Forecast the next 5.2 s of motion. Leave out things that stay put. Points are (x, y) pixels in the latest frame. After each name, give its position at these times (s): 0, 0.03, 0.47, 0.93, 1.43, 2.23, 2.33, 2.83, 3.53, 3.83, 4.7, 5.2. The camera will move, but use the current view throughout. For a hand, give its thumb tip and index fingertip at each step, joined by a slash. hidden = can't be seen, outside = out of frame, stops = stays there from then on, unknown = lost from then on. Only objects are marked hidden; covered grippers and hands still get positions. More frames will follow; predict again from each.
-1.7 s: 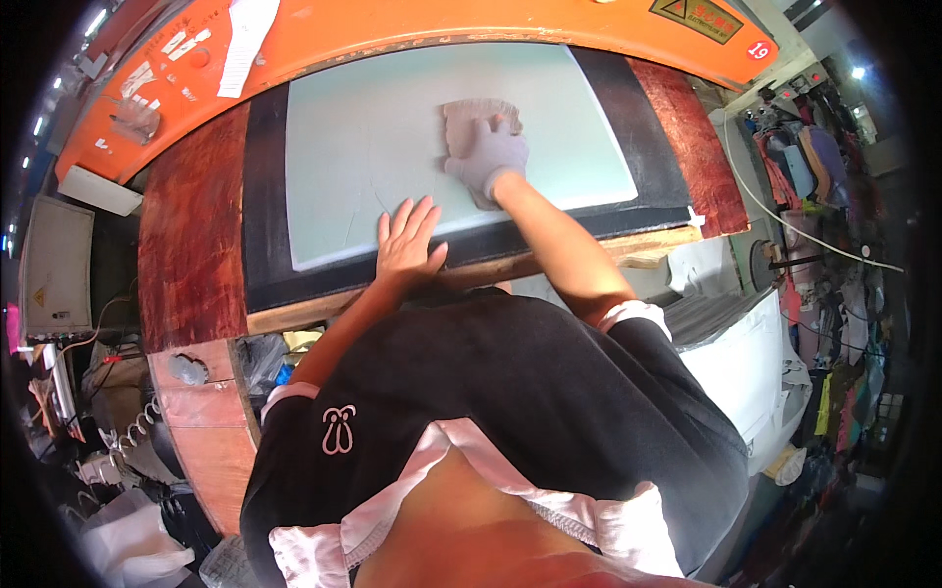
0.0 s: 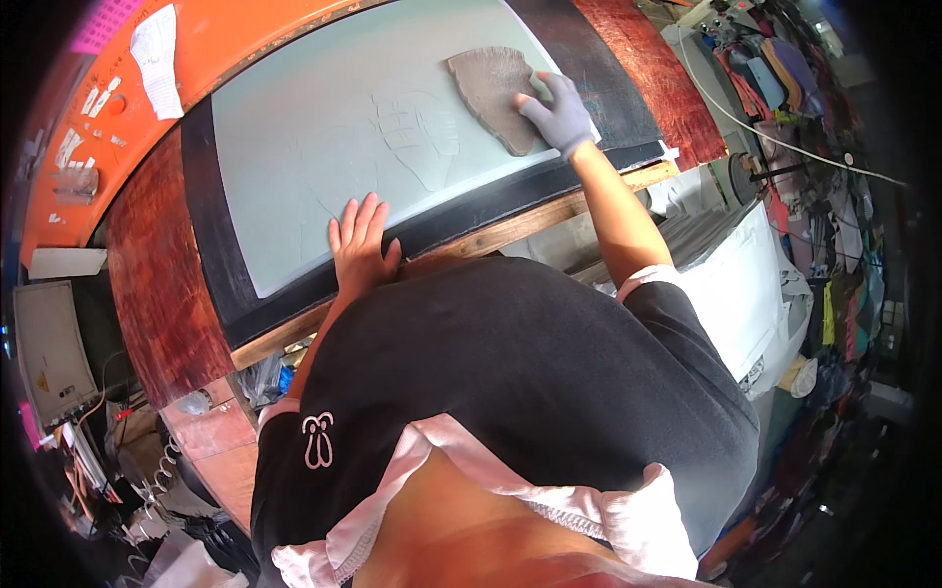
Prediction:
grey metal cutting die: (496, 96) (496, 95) (486, 76) (486, 76) hidden hidden hidden (457, 45) (544, 79) (613, 88) (613, 105) (613, 105)
large pale green sheet: (386, 132) (386, 132) (386, 132) (386, 132) (386, 132) (386, 132) (386, 132) (386, 132) (386, 132) (386, 132) (380, 147) (364, 145)
wooden sliding press table with black mat: (449, 218) (449, 218) (443, 187) (395, 76) (398, 43) (386, 48) (387, 62) (418, 182) (432, 252) stops
left hand: (392, 246)/(383, 210) (392, 248)/(384, 213) (374, 234)/(365, 246) (349, 112)/(335, 121) (316, 72)/(308, 80) (315, 78)/(304, 89) (322, 88)/(312, 99) (381, 197)/(368, 211) (411, 244)/(410, 212) (404, 250)/(405, 222) (261, 285)/(233, 285) (243, 279)/(251, 252)
right hand: (516, 104)/(536, 78) (527, 109)/(546, 85) (537, 164)/(547, 170) (475, 40)/(480, 47) outside (444, 34)/(450, 39) (454, 44)/(459, 49) (453, 76)/(478, 43) (541, 78)/(545, 63) (594, 101)/(612, 77) (519, 145)/(527, 123) (324, 265)/(302, 232)

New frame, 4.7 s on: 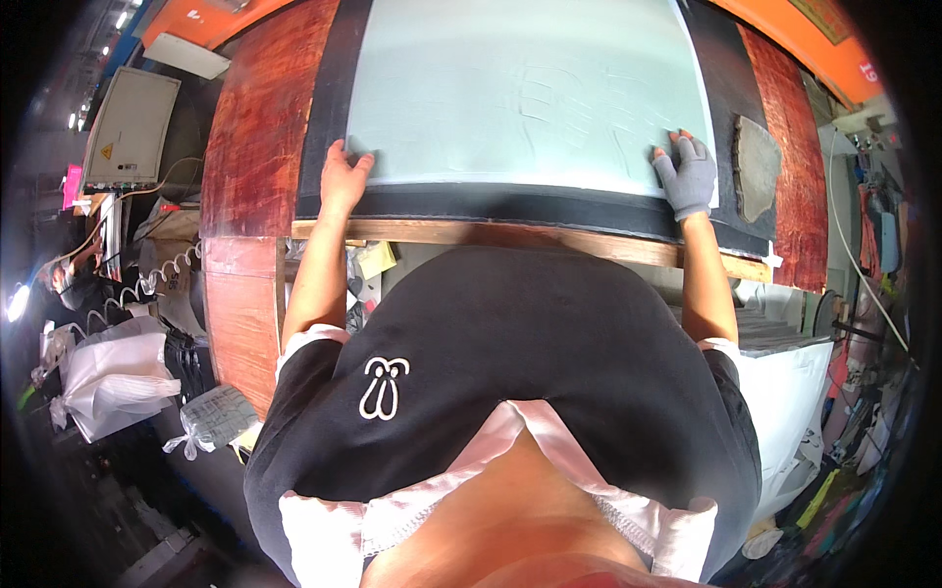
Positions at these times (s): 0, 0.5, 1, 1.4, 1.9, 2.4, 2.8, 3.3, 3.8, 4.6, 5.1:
bunch of green slotted cut-out pieces: hidden (392, 124) (453, 49) (472, 17) (471, 85) (513, 16) (503, 29) (469, 79) outside (554, 82) (550, 87)
left hand: (362, 153)/(336, 143) (349, 136)/(368, 117) (363, 150)/(386, 140) (389, 146)/(423, 144) (439, 135)/(472, 138) (440, 150)/(467, 152) (433, 170)/(439, 194) (475, 87)/(478, 118) (448, 126)/(462, 143) (515, 172)/(535, 181) (529, 148)/(542, 151)
right hand: (655, 151)/(670, 135) (429, 158)/(424, 120) (476, 35)/(492, 29) (501, 11)/(509, 11) (491, 102)/(490, 107) outside/(543, 0) outside/(527, 12) (486, 80)/(481, 91) outside (570, 129)/(568, 119) (567, 130)/(562, 118)

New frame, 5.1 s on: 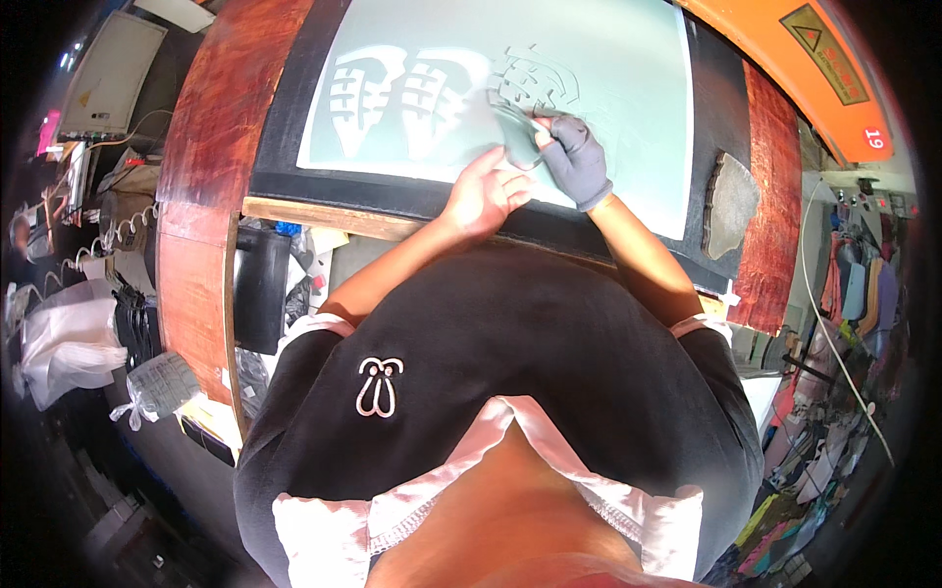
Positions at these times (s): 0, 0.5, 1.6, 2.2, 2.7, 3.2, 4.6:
bunch of green slotted cut-out pieces: (530, 91) (549, 74) (569, 54) (634, 90) (609, 105) (612, 113) (574, 134)
left hand: (496, 151)/(509, 156) (486, 139)/(510, 140) (561, 70)/(553, 51) (521, 192)/(526, 191) (566, 181)/(573, 190) (586, 179)/(605, 195) (589, 130)/(568, 85)
right hand: (539, 138)/(537, 125) (585, 77)/(579, 80) (582, 40)/(573, 44) (636, 126)/(639, 114) (620, 152)/(618, 142) (655, 127)/(647, 128) (627, 68)/(595, 76)

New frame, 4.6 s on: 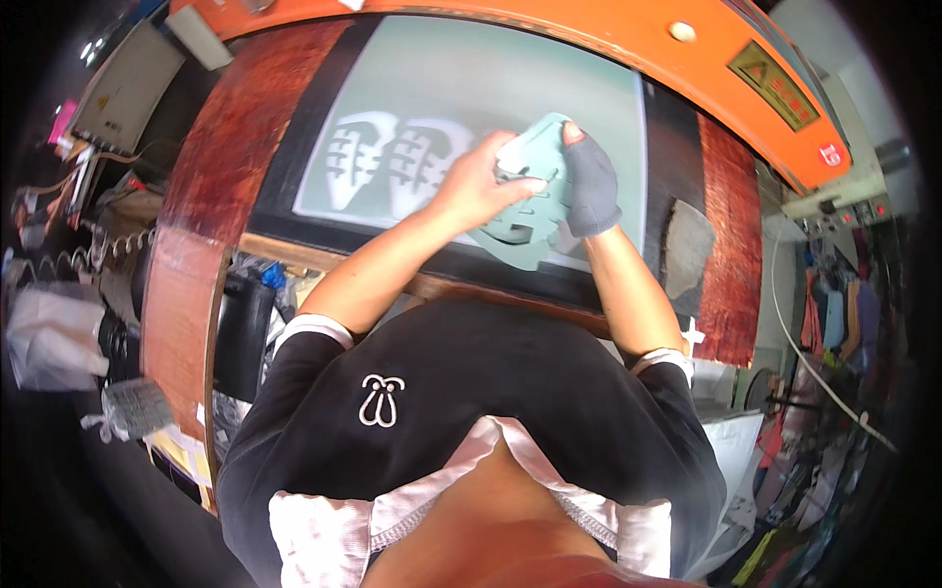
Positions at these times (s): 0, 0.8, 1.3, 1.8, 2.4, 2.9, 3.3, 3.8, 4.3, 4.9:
large pale green sheet: (478, 132) (478, 132) (478, 132) (478, 132) (482, 137) (476, 158) (479, 130) stops
bunch of green slotted cut-out pieces: (530, 188) (275, 60) (254, 145) stops
left hand: (540, 183)/(525, 147) (269, 206)/(260, 197) (279, 223)/(272, 219) (307, 209)/(304, 194) (326, 184)/(330, 187) (326, 190)/(328, 183) (304, 200)/(302, 183) (313, 224)/(306, 209) (342, 171)/(340, 147) (395, 158)/(389, 132)
right hand: (570, 126)/(547, 136) (266, 53)/(271, 42) (279, 179)/(268, 160) (547, 207)/(567, 196) (618, 255)/(641, 247) (623, 258)/(643, 251) (624, 257)/(643, 253) (642, 258)/(663, 253) (671, 257)/(706, 255) (687, 239)/(709, 239)

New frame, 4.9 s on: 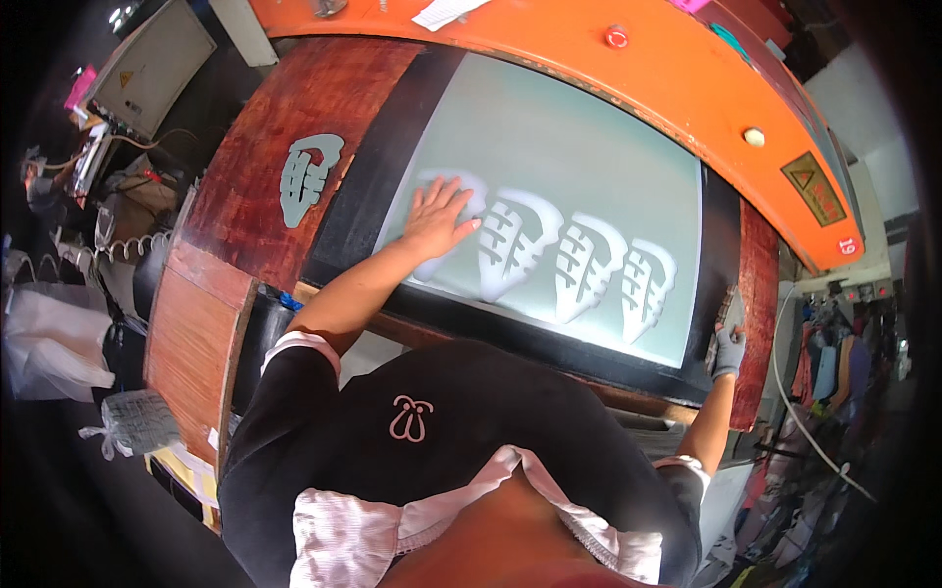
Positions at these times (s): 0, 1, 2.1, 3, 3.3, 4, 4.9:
grey metal cutting die: (724, 326) (484, 116) (477, 188) stops
large pale green sheet: (556, 198) (556, 198) (563, 208) (550, 257) (550, 263) (560, 239) (556, 244)
left hand: (472, 222)/(465, 191) (452, 218)/(442, 186) (378, 242)/(377, 261) (373, 351)/(372, 364) (371, 315)/(367, 310) (393, 345)/(395, 348) (437, 146)/(447, 139)
right hand: (717, 323)/(733, 320) (492, 136)/(534, 125) (699, 329)/(692, 335) (674, 400)/(671, 403) (678, 373)/(675, 383) (671, 389)/(680, 388) (473, 265)/(507, 221)

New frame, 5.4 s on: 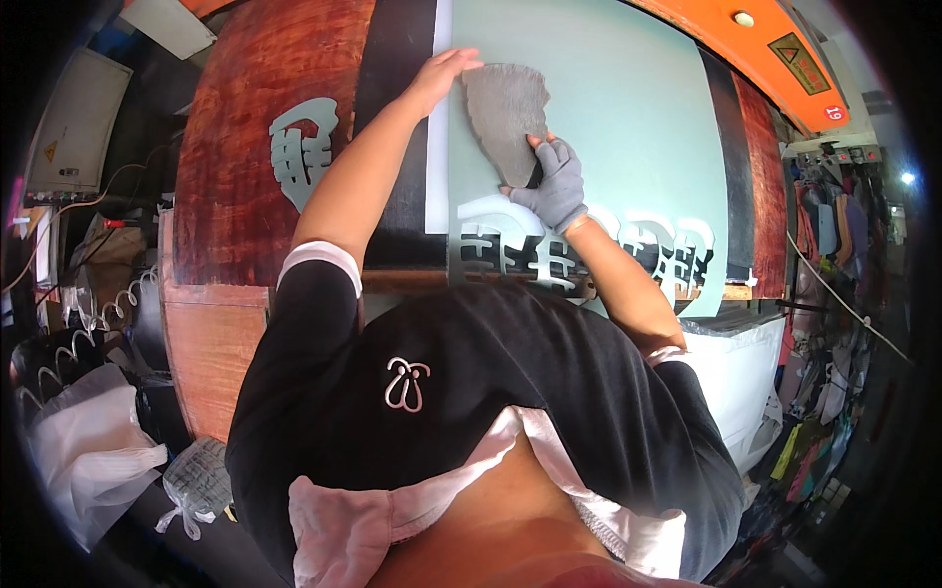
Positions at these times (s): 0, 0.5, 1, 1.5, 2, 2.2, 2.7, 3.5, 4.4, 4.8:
wooden sliding press table with black mat: (559, 253) (559, 253) (559, 253) (559, 253) (559, 253) (558, 238) (568, 208) (584, 192) (568, 195) (550, 206)
left hand: (464, 52)/(475, 52) (459, 54)/(468, 55) (458, 53)/(466, 55) (458, 53)/(466, 54) (416, 232)/(415, 216) (424, 248)/(419, 244) (407, 216)/(395, 228) (380, 207)/(371, 213) (409, 195)/(399, 211) (419, 206)/(408, 218)
right hand: (506, 190)/(532, 136) (522, 185)/(539, 136) (499, 186)/(532, 132) (505, 183)/(533, 131) (680, 259)/(692, 256) (678, 261)/(681, 258) (667, 221)/(673, 220) (695, 214)/(693, 218) (713, 221)/(716, 222) (552, 111)/(574, 79)

